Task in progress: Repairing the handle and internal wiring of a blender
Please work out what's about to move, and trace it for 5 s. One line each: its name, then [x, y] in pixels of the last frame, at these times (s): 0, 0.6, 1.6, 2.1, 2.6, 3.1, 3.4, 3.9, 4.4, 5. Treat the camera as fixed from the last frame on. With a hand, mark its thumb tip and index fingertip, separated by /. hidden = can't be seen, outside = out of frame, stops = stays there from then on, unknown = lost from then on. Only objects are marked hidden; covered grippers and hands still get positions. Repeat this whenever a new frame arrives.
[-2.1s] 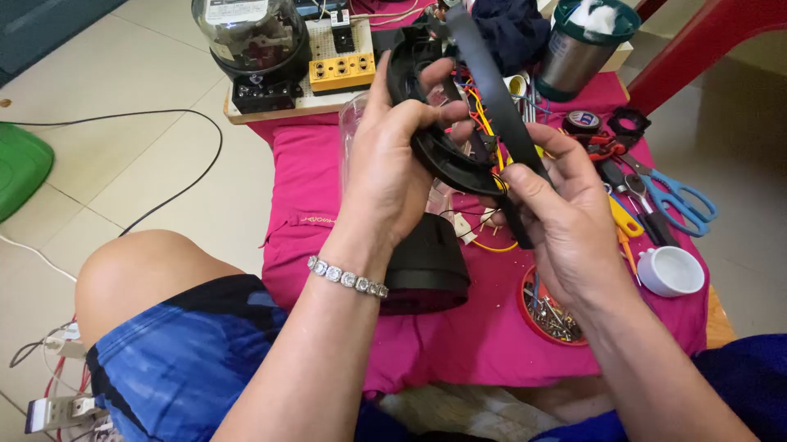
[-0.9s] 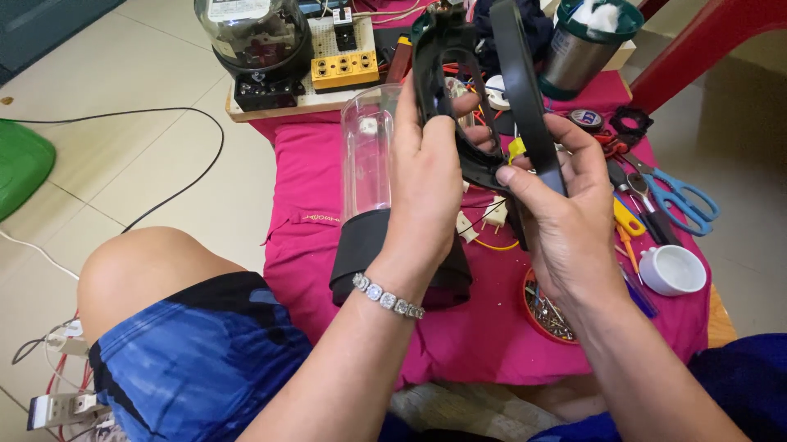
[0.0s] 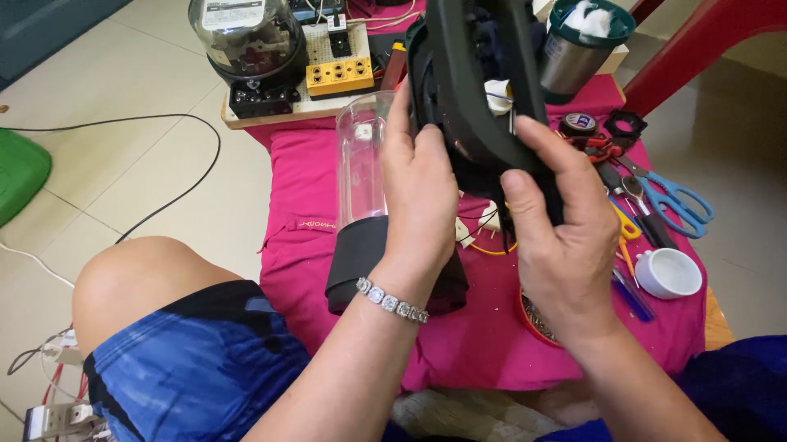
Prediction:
black plastic handle half: [430, 98] [423, 91] [406, 100] [409, 96] [393, 107] [395, 110] [387, 99] [403, 94] [472, 112] [503, 108]
black plastic handle half: [492, 92] [477, 103] [452, 100] [454, 97] [435, 116] [436, 116] [430, 105] [448, 96] [516, 112] [543, 111]
left hand: [430, 132]/[415, 78] [431, 108]/[418, 53] [466, 113]/[403, 64] [457, 112]/[411, 64] [431, 109]/[410, 87] [429, 112]/[413, 89] [433, 113]/[419, 90] [451, 113]/[428, 68] [513, 176]/[470, 92] [538, 169]/[487, 93]
right hand: [511, 182]/[527, 127] [496, 184]/[500, 138] [470, 201]/[473, 154] [462, 207]/[469, 139] [503, 154]/[476, 175] [474, 176]/[462, 183] [480, 175]/[467, 181] [488, 182]/[481, 174] [557, 101]/[516, 93] [629, 75]/[612, 38]

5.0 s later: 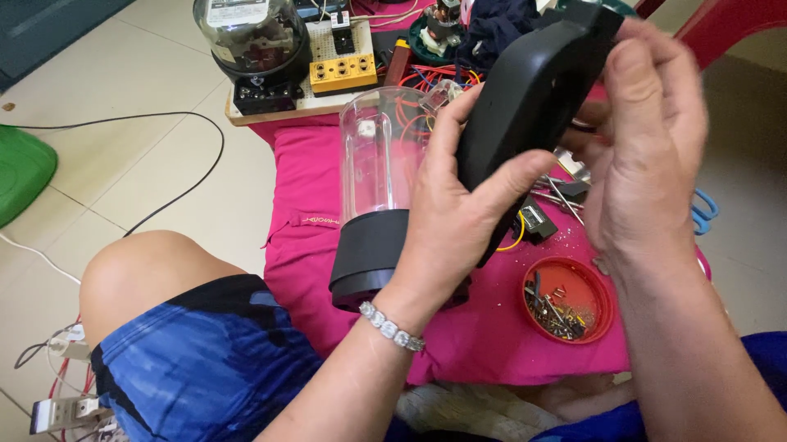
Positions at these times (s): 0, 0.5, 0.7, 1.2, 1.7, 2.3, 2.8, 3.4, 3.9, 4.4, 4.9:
black plastic handle half: [507, 104] [507, 104] [506, 104] [513, 102] [533, 110] [526, 113] [527, 127] [521, 121] [512, 162] stops
black plastic handle half: [547, 108] [539, 123] [538, 120] [550, 107] [566, 122] [561, 125] [561, 133] [565, 131] [543, 168] [542, 169] [560, 172]
left hand: [542, 166]/[490, 90] [567, 184]/[490, 85] [563, 176]/[495, 83] [557, 171]/[520, 114] [581, 187]/[552, 118] [579, 171]/[555, 138] [580, 193]/[564, 150] [572, 181]/[551, 155] [509, 123]/[545, 165] [508, 123]/[550, 159] [506, 116]/[550, 160]
right hand: [636, 71]/[618, 34] [572, 71]/[573, 29] [566, 73]/[580, 25] [569, 79]/[610, 2] [618, 82]/outside [612, 78]/[598, 21] [613, 80]/outside [616, 55]/[586, 13] [587, 72]/[556, 29] [585, 72]/[546, 24] [601, 73]/[557, 23]

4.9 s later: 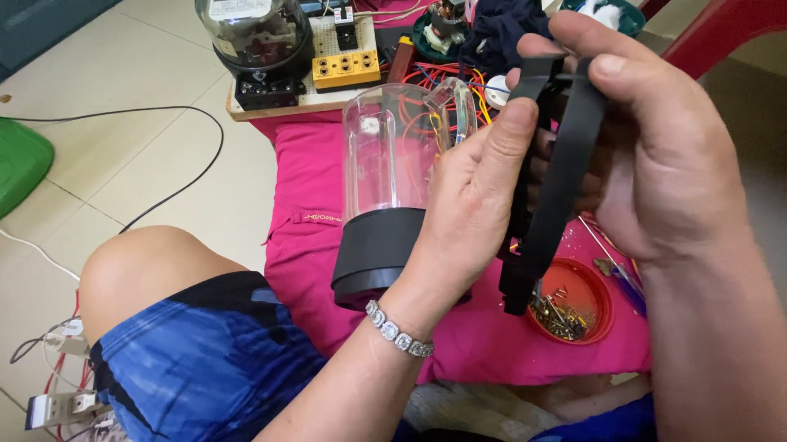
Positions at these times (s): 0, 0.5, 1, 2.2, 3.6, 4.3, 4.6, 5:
black plastic handle half: [523, 166] [524, 167] [509, 174] hidden [451, 149] [468, 145] [474, 124] [492, 139]
black plastic handle half: [568, 172] [551, 173] [541, 180] [440, 127] [510, 120] [531, 136] [544, 122] [596, 117]
left hand: [516, 114]/[558, 160] [531, 117]/[572, 152] [520, 114]/[538, 143] [339, 76]/[405, 91] [384, 85]/[434, 104] [421, 73]/[462, 107] [428, 84]/[488, 89] [441, 76]/[500, 75]
right hand: [613, 72]/[567, 21] [595, 76]/[562, 28] [640, 37]/[571, 30] [497, 191]/[474, 132] [520, 162]/[503, 157] [493, 220]/[513, 178] [500, 191]/[520, 160] [561, 168]/[559, 163]

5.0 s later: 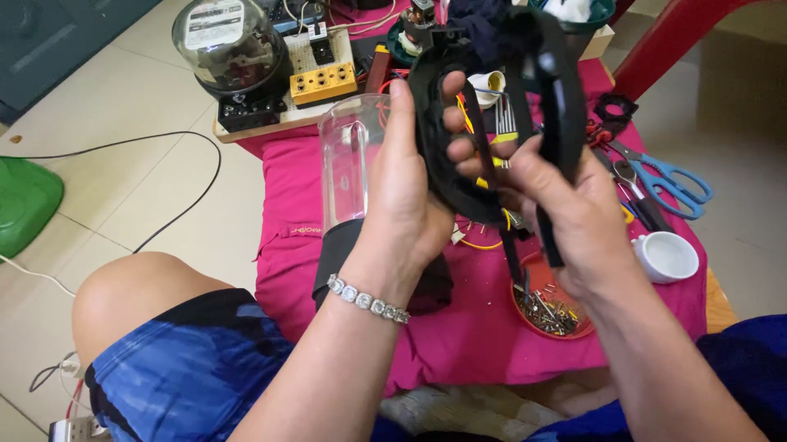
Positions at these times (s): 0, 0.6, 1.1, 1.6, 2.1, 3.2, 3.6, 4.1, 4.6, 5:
black plastic handle half: [453, 141] [487, 167] [466, 162] [483, 169] [403, 96] [418, 126] [437, 149] [429, 166] [388, 162] [400, 157]
black plastic handle half: [551, 110] [603, 65] [620, 68] [594, 67] [521, 102] [513, 139] [526, 130] [498, 141] [419, 109] [443, 120]
small black microswitch with wires: hidden hidden [557, 92] [538, 99] [444, 43] [666, 165] [701, 216] [669, 247] [636, 187] [618, 155]
left hand: [394, 85]/[454, 77] [447, 98]/[508, 122] [430, 100]/[483, 122] [512, 98]/[527, 123] [440, 72]/[431, 59] [449, 99]/[454, 105] [406, 93]/[444, 104] [428, 95]/[441, 104] [363, 95]/[368, 98] [382, 96]/[391, 95]
right hand: [522, 164]/[521, 159] [544, 115]/[549, 77] [564, 111]/[575, 86] [548, 122]/[549, 86] [529, 167]/[520, 140] [554, 155]/[512, 158] [584, 141]/[527, 141] [586, 132]/[507, 156] [612, 147]/[592, 165] [613, 158]/[605, 175]

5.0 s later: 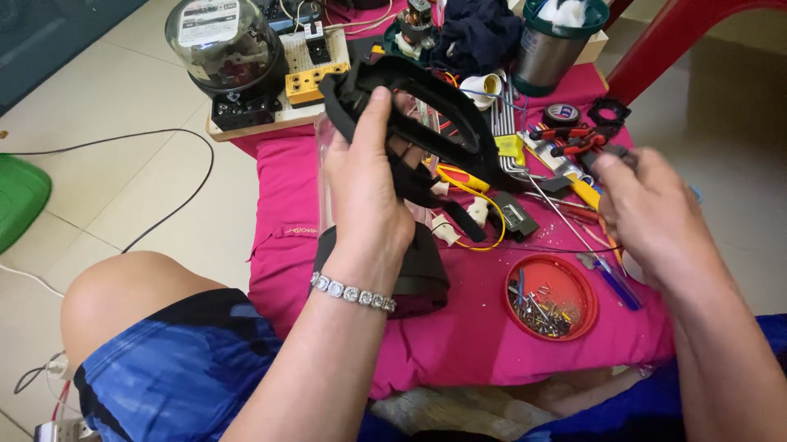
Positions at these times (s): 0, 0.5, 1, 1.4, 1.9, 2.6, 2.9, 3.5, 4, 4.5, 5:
black plastic handle half: [393, 160] [461, 168] [468, 173] [465, 171] [454, 165] [455, 171] [464, 170] [465, 176] [470, 166] [473, 135] [457, 157]
black plastic handle half: [437, 123] [519, 167] [532, 165] [524, 166] [500, 172] [507, 169] [512, 173] [520, 176] [508, 197] [523, 232] [523, 232]
small black microswitch with wires: [611, 157] [523, 116] [511, 99] [504, 101] [497, 99] [487, 95] [494, 94] [494, 96] [575, 92] [626, 57] [532, 105]
left hand: [375, 99]/[385, 98] [484, 120]/[487, 129] [483, 123]/[500, 126] [478, 123]/[492, 128] [452, 111]/[466, 114] [465, 106]/[476, 113] [476, 106]/[483, 116] [482, 116]/[490, 124] [517, 170]/[517, 154] [517, 159]/[480, 200] [461, 147]/[461, 129]
right hand: [606, 160]/[599, 178] [531, 133]/[529, 109] [545, 101]/[537, 100] [529, 113]/[527, 103] [489, 158]/[494, 94] [545, 117]/[552, 122] [551, 116]/[563, 122] [546, 113]/[536, 115] [577, 138]/[558, 123] [607, 103]/[595, 94] [535, 147]/[535, 133]

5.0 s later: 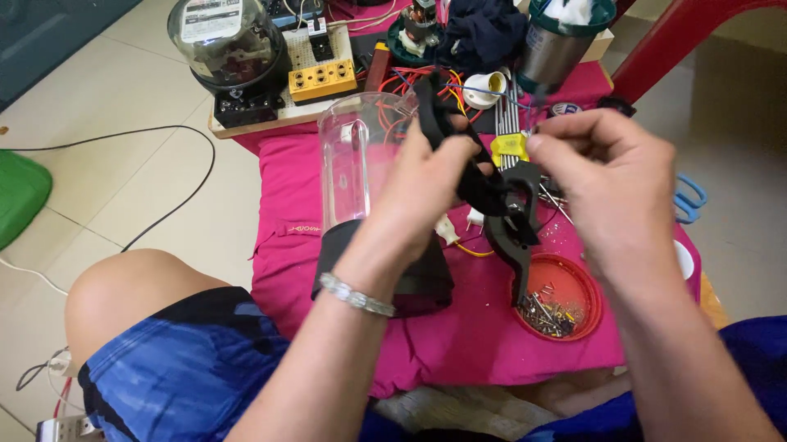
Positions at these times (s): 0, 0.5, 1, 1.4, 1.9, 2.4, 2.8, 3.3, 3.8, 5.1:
black plastic handle half: [461, 153] [475, 159] [461, 137] [438, 122] [443, 86] [519, 155] [514, 169] [507, 164] [503, 155] [501, 143]
left hand: [466, 143]/[466, 125] [482, 172]/[461, 145] [468, 128]/[469, 99] [453, 116]/[435, 78] [422, 75]/[419, 38] [517, 153]/[465, 120] [481, 144]/[501, 140] [466, 138]/[497, 141] [482, 144]/[498, 131] [476, 139]/[495, 130]
right hand: [540, 144]/[541, 130] [527, 158]/[525, 149] [580, 185]/[577, 187] [597, 172]/[602, 163] [589, 172]/[591, 167] [580, 152]/[577, 147] [557, 167]/[556, 161] [547, 165]/[547, 156] [536, 151]/[535, 139] [503, 178]/[494, 153]

